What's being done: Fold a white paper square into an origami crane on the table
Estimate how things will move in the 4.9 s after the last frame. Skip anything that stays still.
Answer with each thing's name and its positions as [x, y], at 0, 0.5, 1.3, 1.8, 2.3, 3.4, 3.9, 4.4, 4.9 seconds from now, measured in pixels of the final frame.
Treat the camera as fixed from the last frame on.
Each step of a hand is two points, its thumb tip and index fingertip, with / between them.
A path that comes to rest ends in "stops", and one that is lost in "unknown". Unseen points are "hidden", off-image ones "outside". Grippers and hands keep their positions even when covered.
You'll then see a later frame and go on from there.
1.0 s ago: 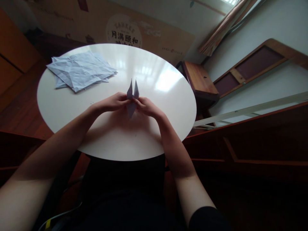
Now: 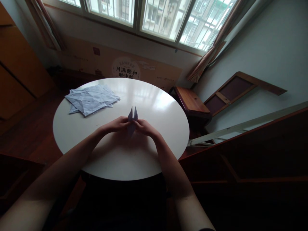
white origami crane: [132, 123] [132, 122] [132, 118] [133, 117] [134, 114] [131, 119] [130, 122] [125, 128] [123, 130]
left hand: [135, 123]/[135, 126] [135, 125]/[135, 125] [135, 119]/[133, 121] [135, 118]/[132, 118] [134, 117]/[128, 111] [132, 115]/[134, 119] [132, 121]/[136, 119] [135, 120]/[133, 121] [135, 122]/[131, 123]
right hand: [131, 121]/[132, 127] [131, 121]/[132, 127] [133, 118]/[135, 120] [134, 116]/[135, 119] [135, 115]/[137, 117] [135, 118]/[133, 116] [138, 114]/[139, 105] [134, 118]/[137, 114] [133, 119]/[135, 120]

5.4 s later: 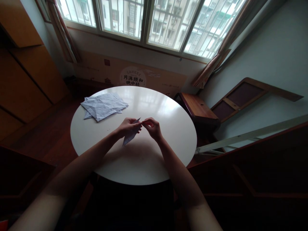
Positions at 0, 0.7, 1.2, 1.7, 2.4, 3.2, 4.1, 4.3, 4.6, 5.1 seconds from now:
white origami crane: [130, 133] [130, 133] [131, 131] [131, 129] [143, 118] [147, 121] stops
left hand: [144, 123]/[141, 125] [144, 123]/[141, 125] [143, 121]/[141, 124] [141, 118]/[139, 119] [144, 121]/[143, 125] [146, 126]/[145, 130] stops
right hand: [141, 123]/[142, 123] [141, 124]/[143, 123] [142, 122]/[146, 119] [137, 125]/[138, 124] [146, 120]/[146, 120] [145, 119]/[144, 121] [152, 116]/[151, 119] stops

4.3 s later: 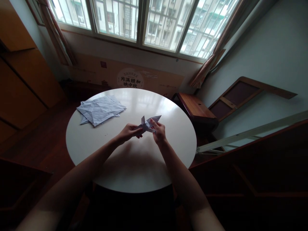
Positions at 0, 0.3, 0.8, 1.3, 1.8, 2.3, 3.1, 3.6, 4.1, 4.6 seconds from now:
white origami crane: [147, 125] [147, 125] [147, 125] [148, 120] [167, 111] stops
creased white paper square: [102, 109] [102, 109] [102, 109] [102, 109] [102, 109] [102, 109] [102, 109] [101, 110] [137, 125] [144, 133]
left hand: [145, 129]/[144, 133] [145, 130]/[144, 133] [144, 131]/[142, 134] [139, 122]/[138, 120] [141, 125]/[141, 126] [141, 126]/[141, 126] [118, 119]/[114, 109] [109, 116]/[110, 116] [141, 135]/[140, 139] [142, 139]/[142, 129]
right hand: [151, 119]/[150, 122] [150, 119]/[150, 122] [150, 119]/[150, 122] [154, 119]/[155, 120] [171, 114]/[171, 113] [163, 114]/[162, 113] [147, 122]/[146, 121] [146, 121]/[146, 121] [148, 121]/[146, 120] [140, 127]/[139, 120]

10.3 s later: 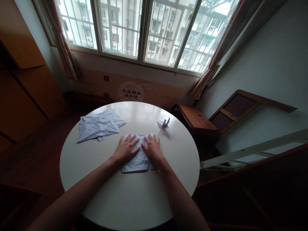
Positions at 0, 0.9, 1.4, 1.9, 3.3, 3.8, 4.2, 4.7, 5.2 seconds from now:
creased white paper square: [139, 153] [139, 154] [137, 152] [137, 152] [136, 147] [137, 146] [139, 146] [139, 146] [136, 147]
left hand: [139, 148]/[140, 140] [138, 149]/[139, 140] [135, 148]/[137, 142] [134, 150]/[137, 143] [130, 139]/[133, 135] [129, 140]/[131, 135] [133, 142]/[135, 135] [134, 146]/[136, 136] [132, 146]/[135, 139]
right hand: [142, 145]/[144, 137] [141, 149]/[139, 142] [139, 148]/[138, 141] [137, 150]/[136, 142] [143, 140]/[142, 135] [147, 139]/[147, 132] [147, 137]/[145, 133] [143, 139]/[147, 132] [139, 143]/[141, 135]

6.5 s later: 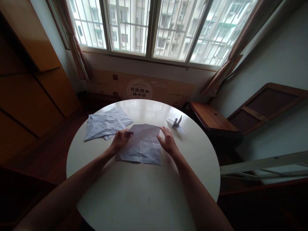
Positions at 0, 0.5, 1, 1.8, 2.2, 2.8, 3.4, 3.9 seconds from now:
creased white paper square: [142, 144] [149, 143] [146, 145] stops
left hand: [133, 133]/[132, 136] [135, 143]/[140, 148] [137, 146]/[141, 140] stops
right hand: [158, 135]/[159, 127] [180, 125]/[174, 123] [150, 142]/[153, 134] [150, 143]/[152, 134] unknown

